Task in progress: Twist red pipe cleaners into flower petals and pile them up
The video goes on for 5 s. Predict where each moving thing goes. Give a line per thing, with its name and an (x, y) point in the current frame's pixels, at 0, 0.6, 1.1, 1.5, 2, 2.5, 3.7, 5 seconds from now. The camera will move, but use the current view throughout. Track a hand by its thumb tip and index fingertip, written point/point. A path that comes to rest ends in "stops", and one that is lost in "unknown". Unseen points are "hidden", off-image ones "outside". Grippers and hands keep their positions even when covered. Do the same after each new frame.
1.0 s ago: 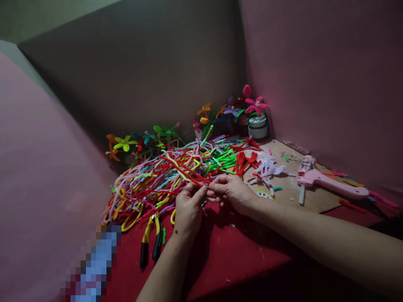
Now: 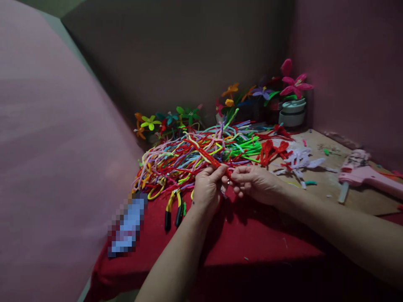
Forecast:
red pipe cleaner: (219, 167) (220, 166) (211, 163) (212, 163) (219, 164) (218, 167) (225, 175) (237, 170)
left hand: (228, 166)/(226, 170) (230, 168)/(227, 176) (218, 163)/(216, 168) (220, 164)/(219, 168) (229, 169)/(227, 174) (224, 165)/(222, 169) (224, 166)/(221, 168) (226, 167)/(225, 167)
right hand: (231, 178)/(232, 182) (229, 182)/(235, 183) (239, 159)/(222, 172) (236, 187)/(221, 162) (229, 181)/(230, 186) (228, 183)/(232, 188) (230, 182)/(228, 185) (234, 166)/(233, 168)

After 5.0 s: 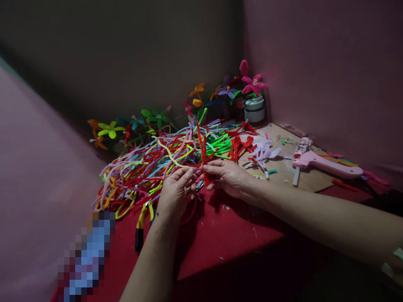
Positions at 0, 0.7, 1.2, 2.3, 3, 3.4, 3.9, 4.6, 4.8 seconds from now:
red pipe cleaner: (205, 172) (200, 171) (194, 172) (198, 179) (196, 195) (197, 180) (201, 177) stops
left hand: (195, 171)/(194, 170) (198, 173)/(197, 170) (197, 174)/(194, 176) (201, 186)/(200, 191) (198, 193)/(193, 196) (192, 183)/(190, 179) (201, 183)/(199, 188) (196, 178)/(196, 175) (199, 179)/(197, 174)
right hand: (202, 168)/(202, 170) (201, 177)/(200, 180) (200, 182)/(199, 186) (206, 187)/(209, 192) (203, 196)/(207, 198) (200, 182)/(197, 188) (205, 188)/(207, 194) (205, 179)/(205, 188) (206, 180)/(206, 188)

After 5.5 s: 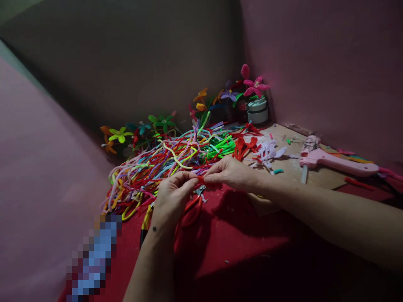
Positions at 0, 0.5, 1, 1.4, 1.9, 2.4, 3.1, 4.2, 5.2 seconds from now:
red pipe cleaner: (201, 180) (204, 179) (202, 180) (202, 180) (205, 184) (206, 181) (208, 188) (207, 185) (220, 176)
left hand: (200, 180)/(198, 181) (203, 179)/(202, 181) (199, 178)/(199, 181) (202, 175)/(200, 178) (204, 175)/(201, 177) (203, 176)/(202, 180) (209, 180)/(203, 186) (203, 179)/(200, 178) (213, 185)/(222, 182)
right hand: (206, 179)/(207, 187) (206, 185)/(209, 191) (206, 187)/(208, 192) (204, 185)/(208, 188) (205, 185)/(206, 191) (205, 189)/(208, 195) (210, 194)/(213, 201) (206, 191)/(210, 192) (213, 171)/(216, 170)

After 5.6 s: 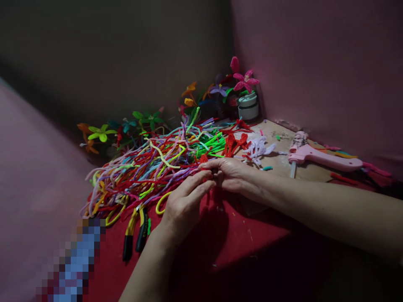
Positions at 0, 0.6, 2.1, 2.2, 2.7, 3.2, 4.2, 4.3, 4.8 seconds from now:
red pipe cleaner: (213, 174) (199, 173) (196, 169) (195, 170) (194, 171) (196, 171) (201, 171) (204, 173) (205, 173)
left hand: (203, 192)/(216, 187) (193, 184)/(195, 182) (193, 179)/(188, 175) (194, 179)/(190, 179) (200, 183)/(198, 183) (198, 184)/(199, 181) (205, 181)/(203, 185) (205, 182)/(204, 188) (208, 183)/(209, 183)
right hand: (203, 169)/(207, 166) (200, 177)/(206, 180) (202, 174)/(202, 174) (202, 175)/(201, 176) (201, 182)/(200, 183) (200, 178)/(199, 179) (199, 165)/(203, 173) (200, 161)/(204, 171) (201, 159)/(206, 168)

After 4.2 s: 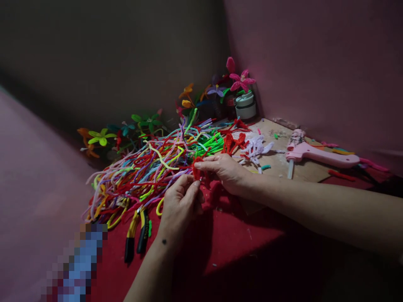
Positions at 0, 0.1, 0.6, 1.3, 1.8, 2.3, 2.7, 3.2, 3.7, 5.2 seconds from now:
red pipe cleaner: (199, 172) (202, 174) (202, 174) (193, 170) (187, 172) (188, 173) (187, 175) (188, 176) (188, 175) (191, 171)
left hand: (202, 182)/(201, 186) (203, 183)/(203, 189) (206, 183)/(207, 183) (196, 179)/(194, 187) (194, 181)/(191, 186) (198, 184)/(194, 183) (198, 185)/(192, 185) (198, 186)/(191, 187) (197, 183)/(193, 188) (197, 180)/(193, 179)
right hand: (197, 167)/(200, 174) (197, 162)/(202, 172) (198, 160)/(204, 169) (194, 172)/(200, 179) (193, 172)/(197, 171) (192, 176)/(196, 178) (198, 177)/(198, 180) (199, 178)/(200, 183) (198, 178)/(198, 183) (193, 173)/(199, 176)

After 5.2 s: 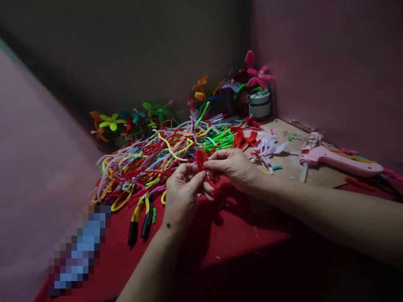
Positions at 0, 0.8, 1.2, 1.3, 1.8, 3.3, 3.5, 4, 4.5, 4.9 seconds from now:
red-handled pliers: hidden hidden hidden hidden hidden (187, 201) (179, 208) (159, 207) (194, 206) (196, 206)
left hand: (207, 172)/(203, 171) (206, 171)/(200, 175) (210, 171)/(204, 178) (209, 171)/(204, 178) (203, 173)/(207, 172) (177, 203)/(183, 198) (171, 213)/(177, 200) (164, 214)/(168, 195) (192, 212)/(193, 194) (197, 209)/(198, 195)
right hand: (205, 164)/(209, 168) (212, 168)/(209, 173) (215, 166)/(213, 170) (215, 166)/(213, 170) (209, 165)/(206, 156) (207, 164)/(207, 162) (207, 164)/(206, 162) (204, 162)/(204, 163) stops

